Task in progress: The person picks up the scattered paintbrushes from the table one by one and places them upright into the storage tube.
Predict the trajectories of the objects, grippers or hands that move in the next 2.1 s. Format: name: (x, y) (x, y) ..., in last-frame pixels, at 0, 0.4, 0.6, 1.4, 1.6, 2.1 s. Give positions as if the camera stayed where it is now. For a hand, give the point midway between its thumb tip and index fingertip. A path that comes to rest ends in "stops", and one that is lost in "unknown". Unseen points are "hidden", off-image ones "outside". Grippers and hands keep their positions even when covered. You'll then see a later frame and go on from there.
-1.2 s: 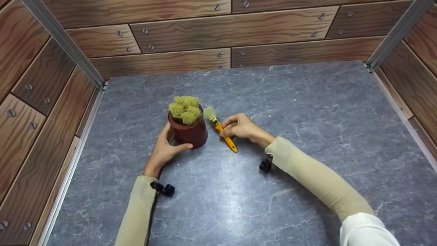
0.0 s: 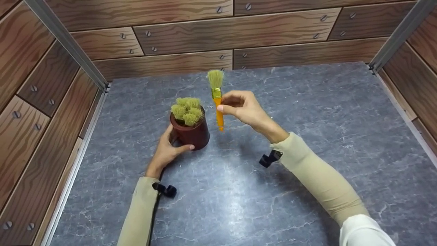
orange-handled paintbrush: (218, 100) (211, 98) (205, 97) (186, 97) (181, 98) (175, 98)
right hand: (224, 110) (217, 108) (213, 108) (194, 107) (190, 108) (183, 108)

